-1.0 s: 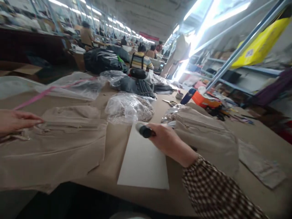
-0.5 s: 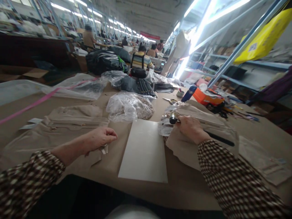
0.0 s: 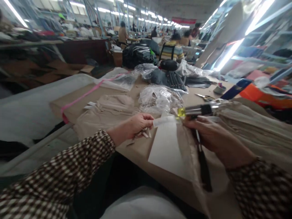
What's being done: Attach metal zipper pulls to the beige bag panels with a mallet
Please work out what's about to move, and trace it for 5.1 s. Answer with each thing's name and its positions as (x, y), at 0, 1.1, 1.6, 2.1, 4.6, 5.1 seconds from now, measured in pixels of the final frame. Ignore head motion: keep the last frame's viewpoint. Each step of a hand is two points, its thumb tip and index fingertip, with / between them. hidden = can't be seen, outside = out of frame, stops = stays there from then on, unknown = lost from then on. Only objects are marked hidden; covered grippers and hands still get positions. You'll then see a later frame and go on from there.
mallet with yellow and black head: hidden (204, 164) (194, 154) (194, 154) (243, 135) (249, 124)
bunch of metal zipper pulls: (144, 133) hidden hidden hidden hidden (131, 141)
beige zippered bag panel: hidden (177, 170) (175, 168) (174, 169) (106, 123) (106, 123)
beige zippered bag panel: (251, 134) (251, 134) (251, 134) (251, 134) (251, 134) (251, 153)
left hand: (155, 124)/(153, 125) (183, 140)/(178, 143) (181, 146)/(182, 149) (177, 144)/(176, 145) unknown

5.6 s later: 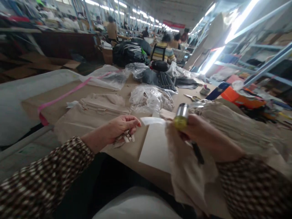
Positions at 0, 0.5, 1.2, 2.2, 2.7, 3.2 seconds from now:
mallet with yellow and black head: (204, 129) (172, 138) (179, 141) (183, 135) stops
bunch of metal zipper pulls: (126, 137) (146, 134) (158, 138) (161, 133) stops
beige zippered bag panel: (199, 152) (164, 157) (168, 158) (168, 154) stops
left hand: (142, 122)/(140, 127) (152, 117)/(153, 123) (161, 126)/(162, 129) (175, 131)/(171, 131) stops

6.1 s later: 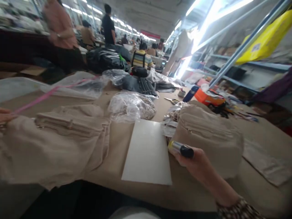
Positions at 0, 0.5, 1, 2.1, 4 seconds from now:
mallet with yellow and black head: (183, 151) (203, 132) hidden (147, 156) (162, 143)
bunch of metal zipper pulls: hidden (87, 145) (98, 160) (137, 155) (140, 150)
beige zippered bag panel: (210, 140) (210, 140) hidden (149, 183) (152, 173)
right hand: (177, 151)/(179, 157) (177, 126)/(180, 127) unknown

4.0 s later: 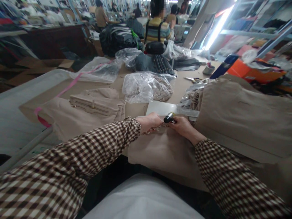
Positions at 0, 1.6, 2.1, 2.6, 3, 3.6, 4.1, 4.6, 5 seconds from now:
mallet with yellow and black head: (176, 124) (165, 120) (221, 110) (200, 137) (170, 130) (180, 144) stops
bunch of metal zipper pulls: (152, 130) hidden hidden (144, 147) (162, 157) (154, 151) (154, 153) stops
beige zippered bag panel: (164, 151) (107, 120) (98, 121) stops
stack of beige bag panels: (242, 125) (242, 125) (242, 125) (242, 125) (242, 125) (232, 115) (222, 118) (216, 119) (215, 116)
left hand: (169, 125)/(162, 126) (78, 86)/(83, 86) unknown
right hand: (168, 123)/(170, 125) (146, 115)/(145, 116) (197, 103)/(199, 110) (202, 139)/(193, 132) (175, 137)/(170, 127) (218, 130)/(223, 114) (220, 130)/(227, 115) (219, 128)/(220, 113) (207, 128)/(219, 111)

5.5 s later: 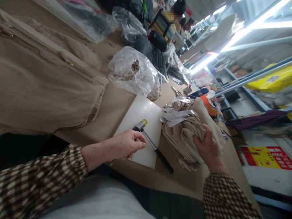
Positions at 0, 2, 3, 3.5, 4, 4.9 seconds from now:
mallet with yellow and black head: (155, 148) (155, 148) (209, 171) (244, 173) (155, 134) (171, 133)
bunch of metal zipper pulls: (129, 156) hidden hidden hidden (74, 129) (143, 140)
beige zippered bag panel: hidden hidden (215, 137) (225, 143) (133, 149) (145, 161)
stack of beige bag panels: (191, 134) (198, 134) (206, 145) stops
left hand: (146, 145)/(145, 145) (143, 145)/(138, 145) (201, 113)/(196, 113) (206, 115)/(198, 115) (105, 121)/(97, 123) (163, 121)/(155, 130)
right hand: (194, 136)/(201, 125) (215, 98)/(211, 97) (197, 164)/(192, 166) (229, 161)/(224, 152) (151, 136)/(146, 131) (164, 120)/(162, 124)

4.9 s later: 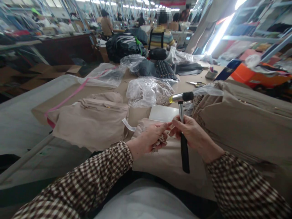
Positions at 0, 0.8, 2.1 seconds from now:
mallet with yellow and black head: (182, 129) (178, 130) (195, 138)
left hand: (171, 120)/(171, 130) (169, 129)/(164, 132) unknown
right hand: (171, 119)/(174, 123) (172, 132)/(172, 134) (190, 140)/(189, 141)

